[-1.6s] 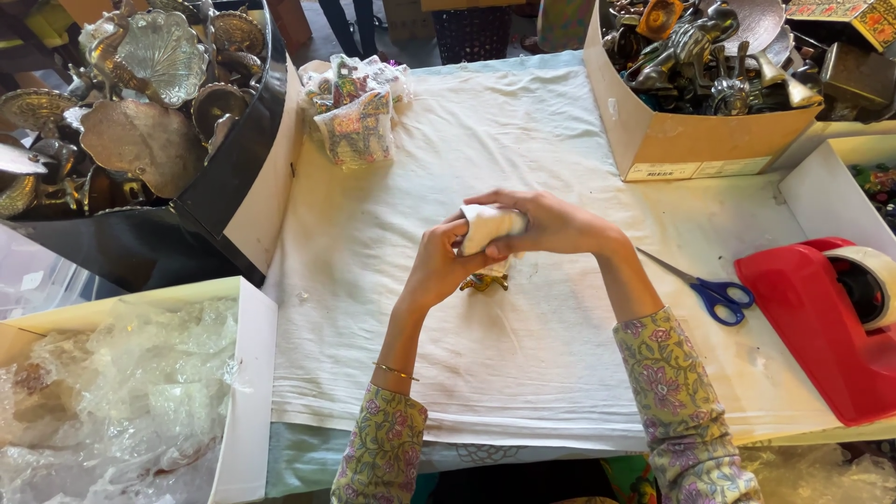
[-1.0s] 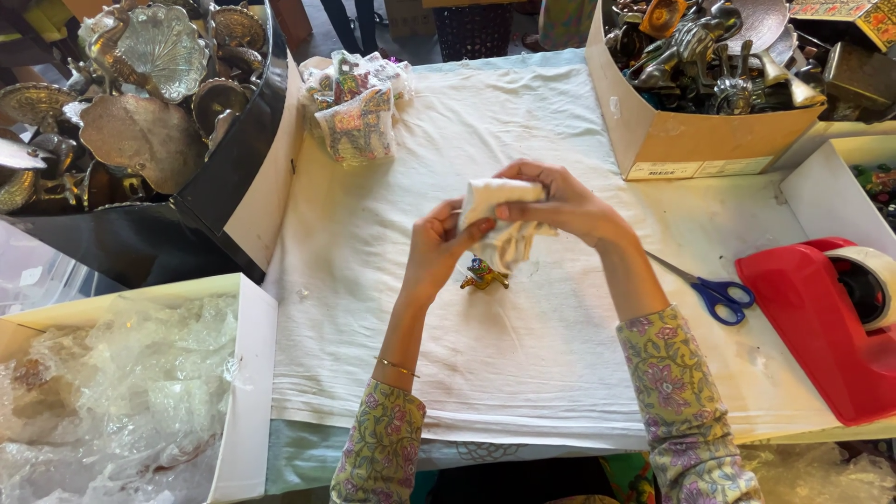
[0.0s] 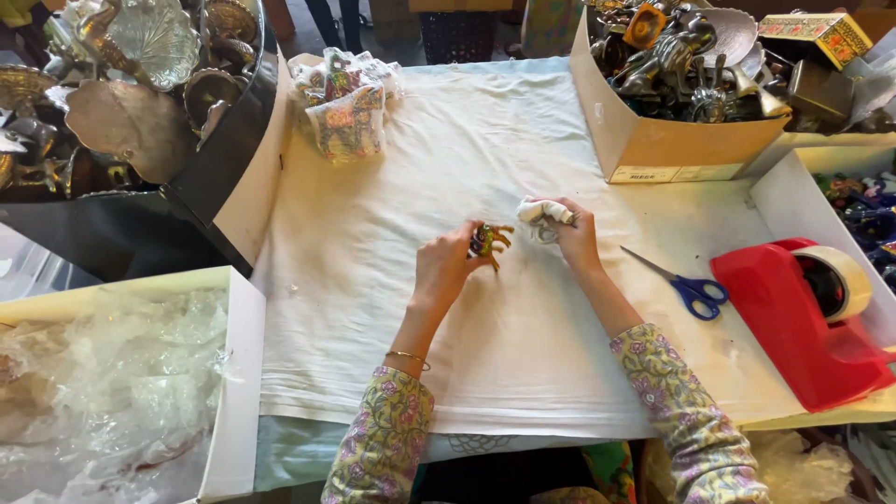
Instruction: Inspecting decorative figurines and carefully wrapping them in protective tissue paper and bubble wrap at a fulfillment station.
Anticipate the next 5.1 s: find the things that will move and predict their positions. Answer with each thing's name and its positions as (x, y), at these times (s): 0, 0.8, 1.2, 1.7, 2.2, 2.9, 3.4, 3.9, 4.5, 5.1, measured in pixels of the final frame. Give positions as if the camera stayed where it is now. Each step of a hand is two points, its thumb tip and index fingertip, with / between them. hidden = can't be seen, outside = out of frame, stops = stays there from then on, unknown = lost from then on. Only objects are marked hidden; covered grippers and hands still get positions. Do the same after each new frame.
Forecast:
white cleaning cloth: (543, 217) (502, 233) (497, 230) (497, 229) (507, 224) (503, 238) (509, 232) (504, 229) (531, 213) (525, 213)
small painted gold animal figurine: (487, 241) (479, 245) (479, 242) (479, 243) (481, 241) (480, 241) (484, 238) (479, 239) (508, 252) (502, 254)
left hand: (493, 266)/(480, 231) (488, 254)/(485, 229) (486, 251)/(485, 227) (488, 252)/(485, 229) (486, 252)/(484, 228) (484, 251)/(485, 226) (488, 248)/(487, 228) (487, 248)/(483, 226) (511, 289)/(501, 240) (507, 281)/(487, 246)
right hand: (543, 221)/(535, 204) (518, 244)/(508, 228) (521, 237)/(498, 208) (521, 236)/(513, 218) (521, 238)/(517, 230) (518, 254)/(513, 251) (524, 243)/(521, 240) (522, 242)/(513, 237) (550, 224)/(540, 209) (544, 229)/(527, 219)

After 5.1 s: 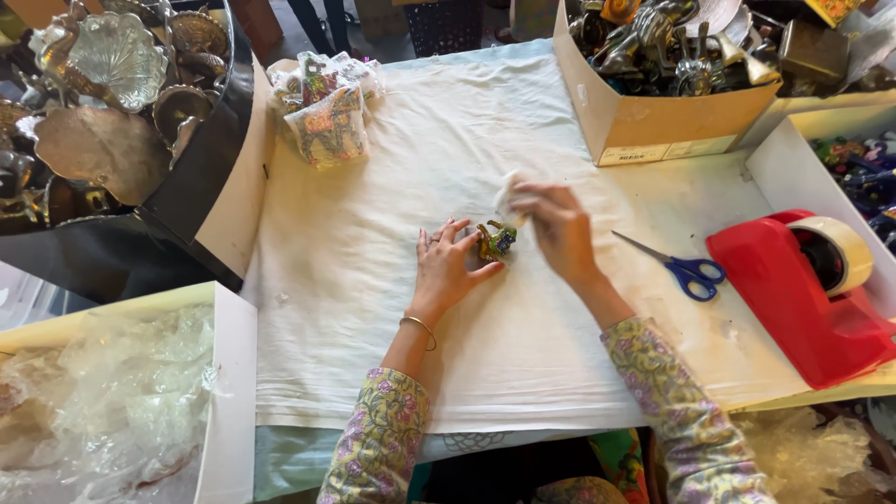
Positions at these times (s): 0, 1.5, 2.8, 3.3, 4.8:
white cleaning cloth: (510, 197) (516, 208) (517, 207) (522, 205) (493, 245)
small painted gold animal figurine: (494, 241) (493, 235) (494, 231) (495, 230) (483, 257)
right hand: (531, 212)/(512, 203) (531, 218)/(517, 215) (530, 216)/(515, 213) (535, 213)/(520, 209) (514, 249)/(501, 248)

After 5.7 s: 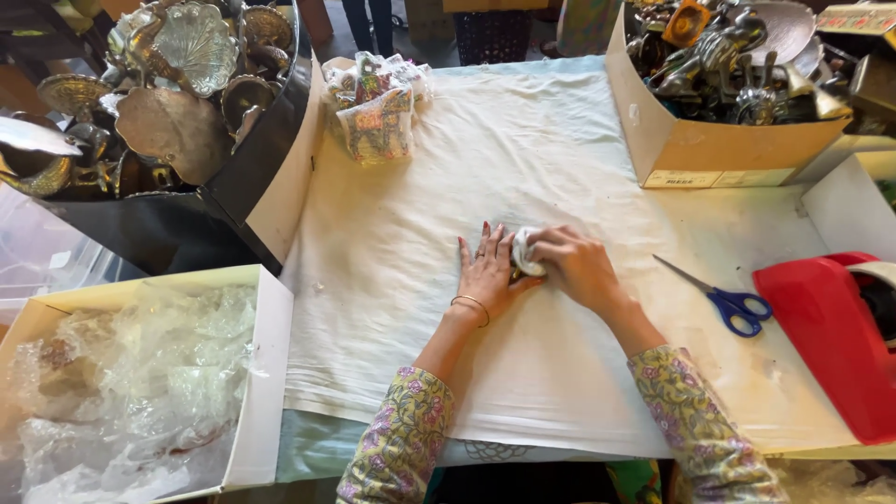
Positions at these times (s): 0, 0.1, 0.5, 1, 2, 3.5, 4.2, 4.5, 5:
white cleaning cloth: (526, 252) (551, 233) (539, 248) (552, 228) (556, 249) (542, 241) (552, 237) (560, 227) (543, 239)
small painted gold animal figurine: (515, 267) (529, 263) (525, 263) (537, 254) (531, 246) (527, 251) (524, 246) (531, 230) (525, 255)
left hand: (543, 281)/(508, 230) (540, 280)/(506, 229) (544, 280)/(507, 229) (536, 270)/(511, 235) (538, 259)/(529, 231) (539, 263)/(523, 241) (535, 260)/(521, 236) (534, 250)/(524, 230) (540, 273)/(522, 230)
right hand: (549, 252)/(540, 251) (562, 248)/(551, 246) (561, 252)/(547, 249) (569, 238)/(560, 228) (569, 252)/(563, 245) (560, 249)/(546, 239) (568, 244)/(561, 235) (572, 235)/(569, 224) (544, 246)/(545, 235)

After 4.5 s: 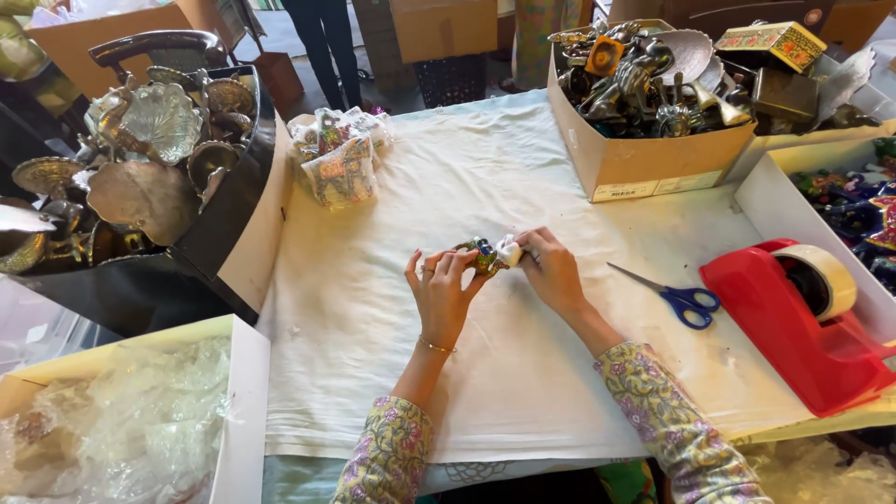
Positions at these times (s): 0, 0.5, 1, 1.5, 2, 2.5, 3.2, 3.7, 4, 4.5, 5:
white cleaning cloth: (510, 251) (495, 263) (514, 251) (516, 252) (522, 263) (511, 268) (529, 270) (526, 254) (519, 255) stops
small painted gold animal figurine: (482, 256) (484, 280) (503, 283) (503, 281) (496, 274) (480, 266) (484, 257) (505, 269) (499, 275) (508, 264) (495, 287)
left hand: (487, 274)/(474, 256) (499, 296)/(478, 257) (504, 305)/(474, 262) (510, 306)/(472, 263) (506, 294)/(470, 265) (481, 265)/(470, 246) (488, 266)/(474, 251) (514, 290)/(494, 251) (513, 297)/(497, 265) (484, 276)/(496, 258) (492, 277)/(490, 266)
right hand: (521, 257)/(517, 247) (496, 270)/(496, 259) (519, 258)/(506, 236) (516, 248)/(511, 238) (506, 266)/(511, 254) (499, 264)/(498, 253) (540, 238)/(524, 252) (517, 243)/(507, 239) (508, 250)/(502, 244) (520, 238)/(506, 239) (499, 266)/(503, 250)

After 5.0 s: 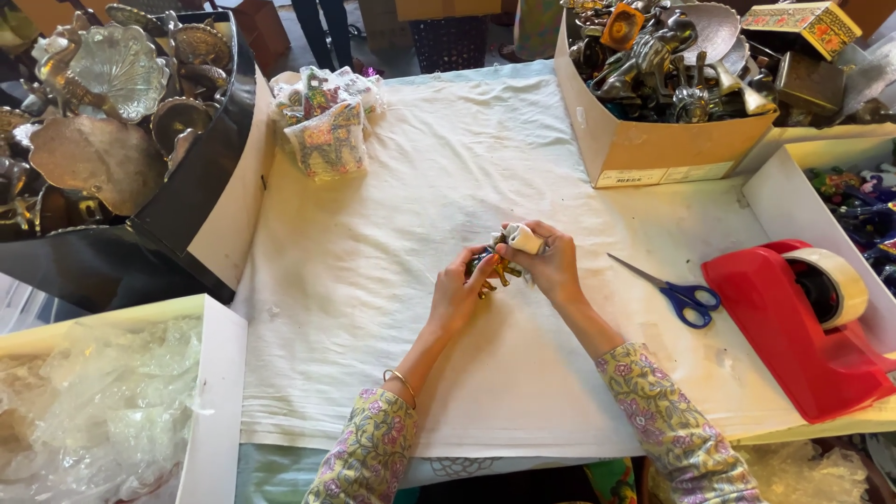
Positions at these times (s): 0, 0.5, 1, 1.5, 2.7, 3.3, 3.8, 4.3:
white cleaning cloth: (522, 241) (510, 246) (531, 236) (533, 231) (531, 239) (520, 249) (524, 250) (544, 232)
small painted gold animal figurine: (494, 267) (495, 260) (491, 245) (508, 253) (489, 253) (493, 256) (508, 252) (508, 262)
left hand: (491, 257)/(489, 244) (495, 269)/(492, 221) (507, 262)/(475, 225) (476, 260)/(481, 226) (504, 267)/(478, 234) (484, 255)/(471, 229) (504, 266)/(492, 224) (527, 282)/(499, 258)
right hand: (499, 246)/(504, 228) (507, 232)/(496, 235) (514, 228)/(519, 224) (517, 232)/(515, 219) (511, 236)/(524, 237) (507, 242)/(504, 235) (541, 220)/(498, 230) (518, 232)/(518, 234)

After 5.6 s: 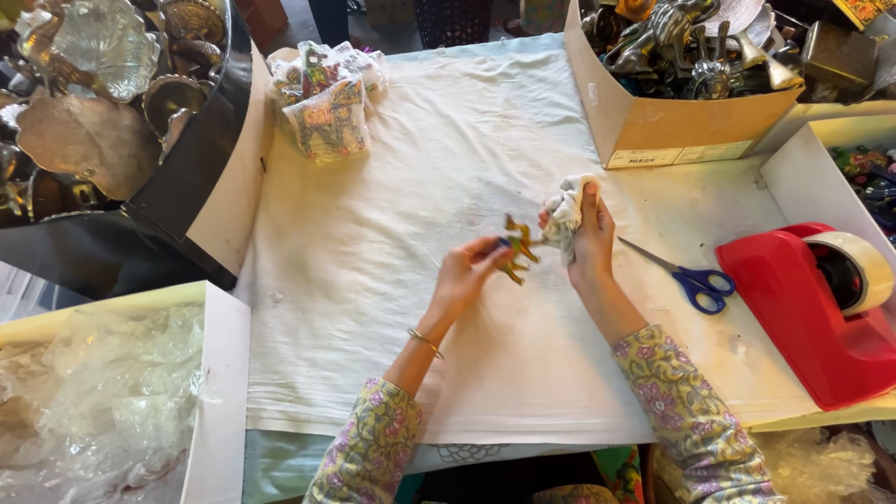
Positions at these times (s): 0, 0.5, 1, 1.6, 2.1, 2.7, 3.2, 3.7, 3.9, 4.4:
white cleaning cloth: (567, 214) (521, 226) (488, 241) (487, 244) (505, 246) (519, 237) (516, 236) (510, 234) (506, 227) (502, 230)
small painted gold animal figurine: (517, 249) (495, 235) (470, 231) (469, 232) (476, 234) (482, 235) stops
left hand: (510, 257)/(510, 244) (489, 233)/(483, 225) (469, 229)/(464, 226) (465, 228)/(461, 228) (469, 231)/(467, 218) (474, 236)/(473, 219) stops
right hand: (593, 182)/(564, 188) (510, 220)/(504, 216) (492, 248)/(496, 225) (498, 259)/(478, 242) (513, 260)/(492, 249) (517, 245)/(509, 227) (520, 242)/(509, 228) (522, 240)/(504, 240) (518, 234)/(503, 232) (504, 237)/(503, 220)

